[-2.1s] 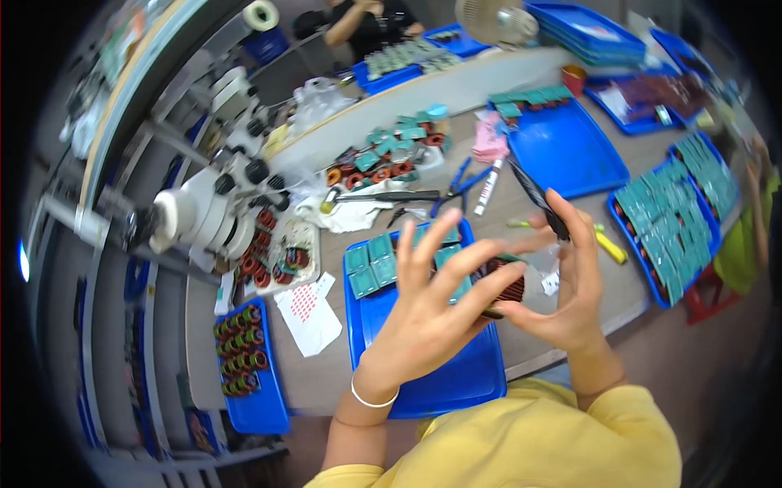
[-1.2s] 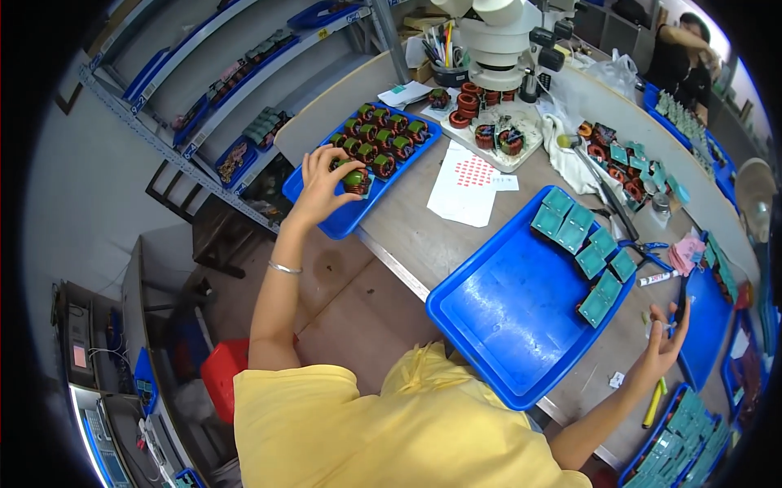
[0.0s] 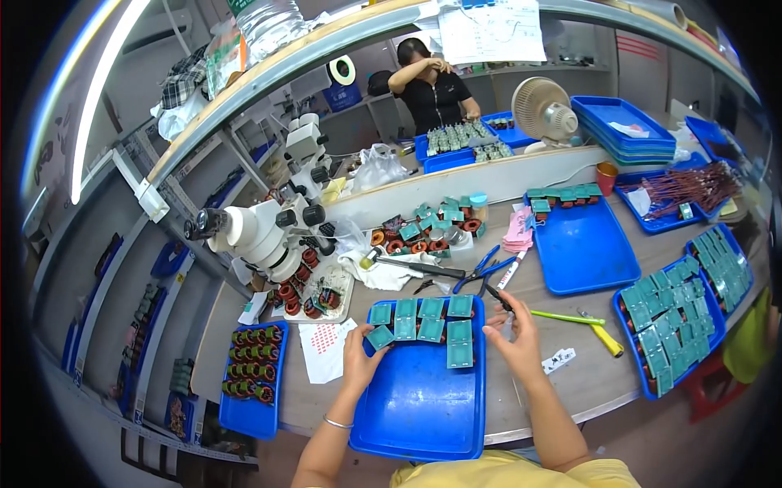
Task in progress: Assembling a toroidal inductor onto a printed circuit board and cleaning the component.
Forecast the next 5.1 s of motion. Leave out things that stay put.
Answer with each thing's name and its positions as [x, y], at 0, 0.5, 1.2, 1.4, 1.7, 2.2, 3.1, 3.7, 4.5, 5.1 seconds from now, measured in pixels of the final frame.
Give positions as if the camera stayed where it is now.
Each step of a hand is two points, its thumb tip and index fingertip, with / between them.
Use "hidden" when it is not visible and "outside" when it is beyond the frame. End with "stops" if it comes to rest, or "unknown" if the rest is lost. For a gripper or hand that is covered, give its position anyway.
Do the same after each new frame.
copper toroidal inductor on green board: [380, 338] [384, 328] [433, 330] [440, 334] [447, 340] [449, 348] [444, 349] [444, 333] [465, 339] [466, 340]
black tweezers: [499, 298] [495, 301] [467, 272] [473, 271] [470, 280] [486, 289] [472, 290] [559, 352] [557, 372] [557, 372]
lime green toothbrush: [567, 317] [567, 317] [567, 317] [567, 317] [567, 317] [567, 317] [567, 317] [567, 317] [551, 301] [512, 351]
left hand: [387, 349]/[372, 328] [370, 324]/[382, 318] [439, 361]/[420, 300] [446, 372]/[426, 305] [453, 377]/[426, 316] [452, 381]/[433, 323] [452, 378]/[434, 327] [451, 363]/[433, 313] [468, 362]/[455, 322] [473, 351]/[460, 322]
right hand: [487, 333]/[501, 293] [486, 330]/[497, 298] [448, 364]/[477, 265] [450, 366]/[486, 264] [457, 363]/[488, 269] [458, 370]/[500, 279] [455, 378]/[489, 283] [563, 368]/[564, 351] [572, 318]/[574, 311] [545, 363]/[544, 366]

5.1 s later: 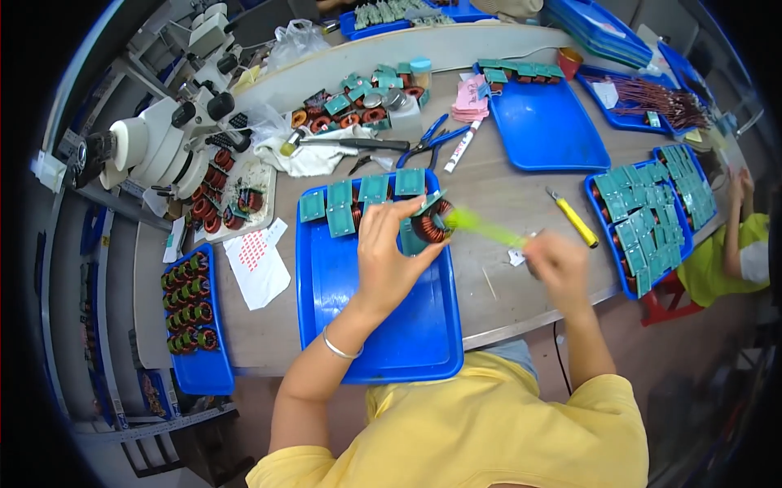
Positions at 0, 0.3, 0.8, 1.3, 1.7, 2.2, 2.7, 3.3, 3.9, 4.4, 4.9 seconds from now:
copper toroidal inductor on green board: [431, 220] [426, 206] [467, 191] [490, 176] [485, 175] [473, 172] [495, 195] [470, 187] [484, 199] [508, 216] [509, 218]
lime green toothbrush: [491, 231] [466, 260] [527, 194] [527, 197] [523, 189] [547, 166] [527, 155] [554, 168] [545, 157] [556, 141] [563, 134]
left hand: [439, 233]/[421, 196] [429, 230]/[416, 199] [470, 213]/[457, 177] [494, 196]/[478, 167] [487, 190]/[468, 161] [473, 196]/[456, 161] [495, 225]/[491, 169] [473, 203]/[465, 170] [494, 224]/[482, 178] [500, 237]/[514, 203] [496, 240]/[520, 203]
right hand: [529, 245]/[527, 249] [499, 266]/[493, 270] [542, 224]/[539, 221] [544, 214]/[543, 208] [541, 208]/[541, 204] [551, 193]/[549, 192] [505, 221]/[510, 174] [563, 189]/[563, 188] [537, 207]/[520, 185] [524, 223]/[514, 172] [529, 224]/[520, 186]

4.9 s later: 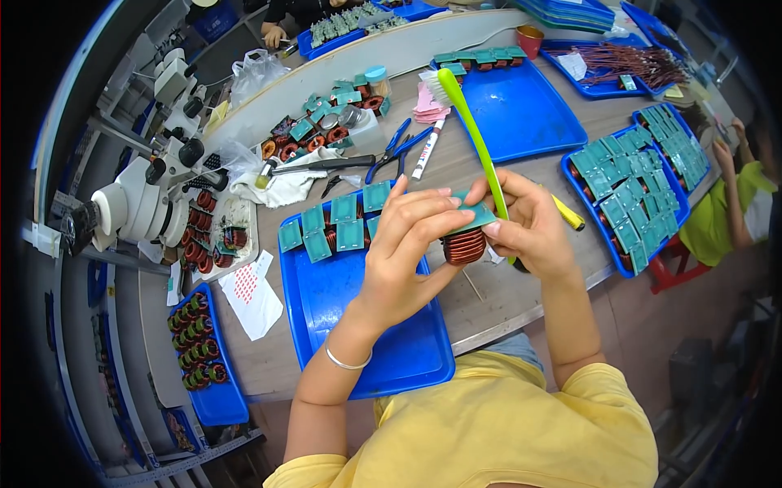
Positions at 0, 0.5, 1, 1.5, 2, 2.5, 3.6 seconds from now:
copper toroidal inductor on green board: [466, 232] [461, 241] [428, 203] [415, 196] [418, 187] [415, 183] [448, 229]
black tweezers: [519, 265] [519, 265] [519, 265] [519, 265] [519, 265] [519, 265] [522, 244]
lime green toothbrush: [479, 146] [467, 159] [489, 191] [486, 176] [505, 141] [501, 149] [510, 213]
left hand: [460, 254]/[471, 217] [453, 261]/[467, 221] [440, 224]/[425, 188] [438, 221]/[407, 179] [428, 209]/[400, 161] [418, 204]/[396, 162] [462, 278]/[429, 190]
right hand: [485, 236]/[472, 197] [480, 241]/[473, 207] [520, 201]/[518, 211] [512, 195]/[507, 203] [529, 167]/[523, 176] [525, 172]/[529, 174] [536, 255]/[534, 238]

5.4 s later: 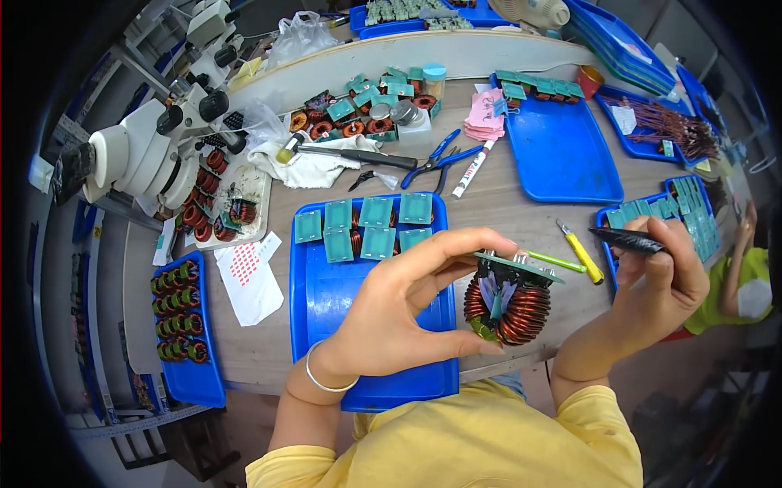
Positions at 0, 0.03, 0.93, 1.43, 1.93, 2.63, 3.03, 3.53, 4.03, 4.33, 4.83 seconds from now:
copper toroidal inductor on green board: [510, 300] [508, 300] [492, 280] [486, 280] [484, 278] [484, 279] [481, 280] [484, 276] [481, 277] stops
black tweezers: [628, 239] [624, 241] [539, 286] [522, 278] [519, 275] [516, 272] [511, 270] [515, 273] [513, 267] stops
left hand: [490, 357]/[501, 242] [491, 361]/[498, 242] [492, 315]/[493, 239] [492, 320]/[485, 237] [492, 315]/[485, 233] [491, 313]/[493, 230] [491, 315]/[486, 237] [489, 314]/[483, 235] [491, 317]/[484, 236] [490, 314]/[480, 235] [489, 315]/[477, 234]
right hand: [654, 257]/[647, 215] [650, 260]/[645, 218] [529, 310]/[563, 283] [520, 299]/[548, 279] [521, 289]/[549, 277] [520, 286]/[547, 278] [516, 284]/[540, 276] [518, 294]/[543, 278] [516, 287]/[538, 277] stops

